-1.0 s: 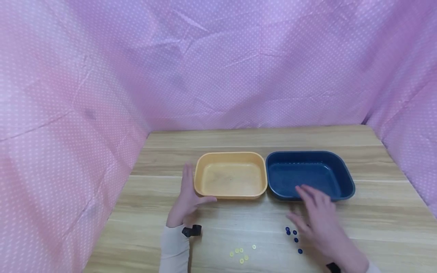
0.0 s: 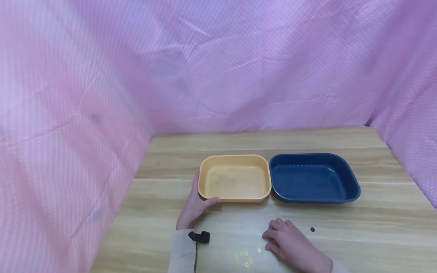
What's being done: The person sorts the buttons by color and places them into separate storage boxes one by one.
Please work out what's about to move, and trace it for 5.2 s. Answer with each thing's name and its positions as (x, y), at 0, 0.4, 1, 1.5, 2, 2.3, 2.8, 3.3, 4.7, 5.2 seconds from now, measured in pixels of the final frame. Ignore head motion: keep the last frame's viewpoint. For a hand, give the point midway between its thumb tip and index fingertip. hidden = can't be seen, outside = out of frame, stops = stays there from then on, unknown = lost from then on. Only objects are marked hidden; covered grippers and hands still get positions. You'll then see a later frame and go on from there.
small yellow button: (259, 250) (259, 250) (259, 250) (259, 250) (257, 249) (256, 248) (253, 247) hidden (260, 184) (257, 171)
right hand: (264, 250) (261, 253) (260, 251) (255, 255) (254, 258) (253, 259) (255, 253) (252, 253) (263, 190) (261, 176)

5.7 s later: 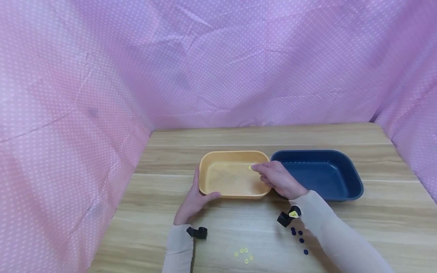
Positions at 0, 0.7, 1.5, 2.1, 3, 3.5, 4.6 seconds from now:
small yellow button: (251, 167) (251, 167) (254, 176) (256, 183) stops
right hand: (254, 173) (255, 172) (250, 178) (236, 215) (242, 244) (240, 243) (239, 249)

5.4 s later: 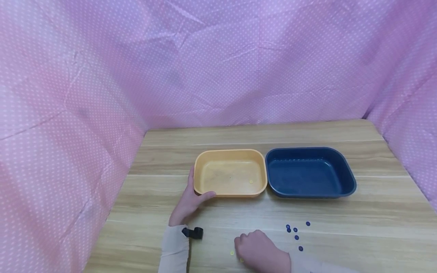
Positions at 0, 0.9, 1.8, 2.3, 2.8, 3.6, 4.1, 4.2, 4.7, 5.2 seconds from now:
small yellow button: hidden hidden (239, 196) (244, 180) (245, 176) (243, 185) stops
right hand: (235, 262) (233, 263) (240, 200) (245, 184) (246, 179) (248, 176) (247, 178) (247, 179) (244, 188) (234, 210)

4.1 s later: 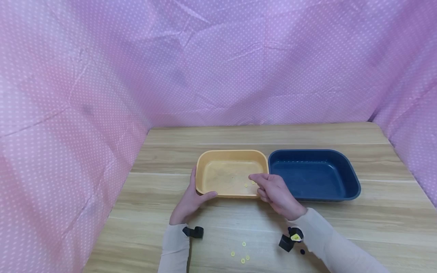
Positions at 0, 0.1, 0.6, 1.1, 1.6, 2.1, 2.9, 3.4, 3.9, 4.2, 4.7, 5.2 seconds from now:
right hand: (250, 179) (249, 180) (246, 189) (235, 210) (235, 236) (237, 246) (238, 253) (236, 260) (235, 267) (235, 269) outside outside

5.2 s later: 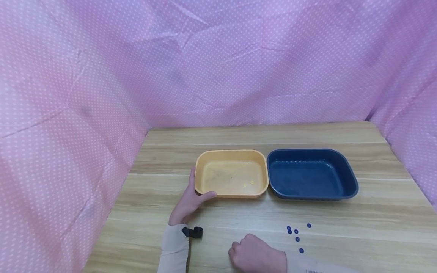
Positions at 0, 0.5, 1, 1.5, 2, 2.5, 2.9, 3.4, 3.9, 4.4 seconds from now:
small yellow button: hidden hidden (236, 208) (242, 193) (241, 184) (245, 177) (246, 175) hidden hidden hidden
right hand: outside (235, 249) (237, 211) (241, 199) (243, 188) (246, 182) (248, 180) (249, 178) (248, 179) (239, 196)

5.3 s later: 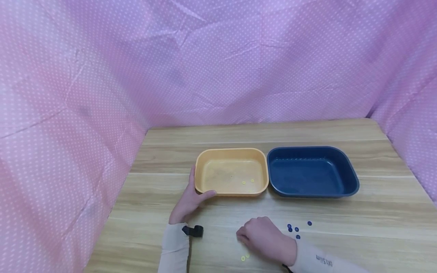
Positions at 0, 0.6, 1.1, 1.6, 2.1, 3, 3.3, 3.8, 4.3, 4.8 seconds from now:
small yellow button: hidden hidden hidden hidden hidden (237, 217) (238, 202) (243, 190) (246, 180) hidden
right hand: (239, 244) (247, 250) (242, 255) (240, 256) (240, 260) (237, 220) (241, 207) (245, 194) (248, 186) (250, 181)

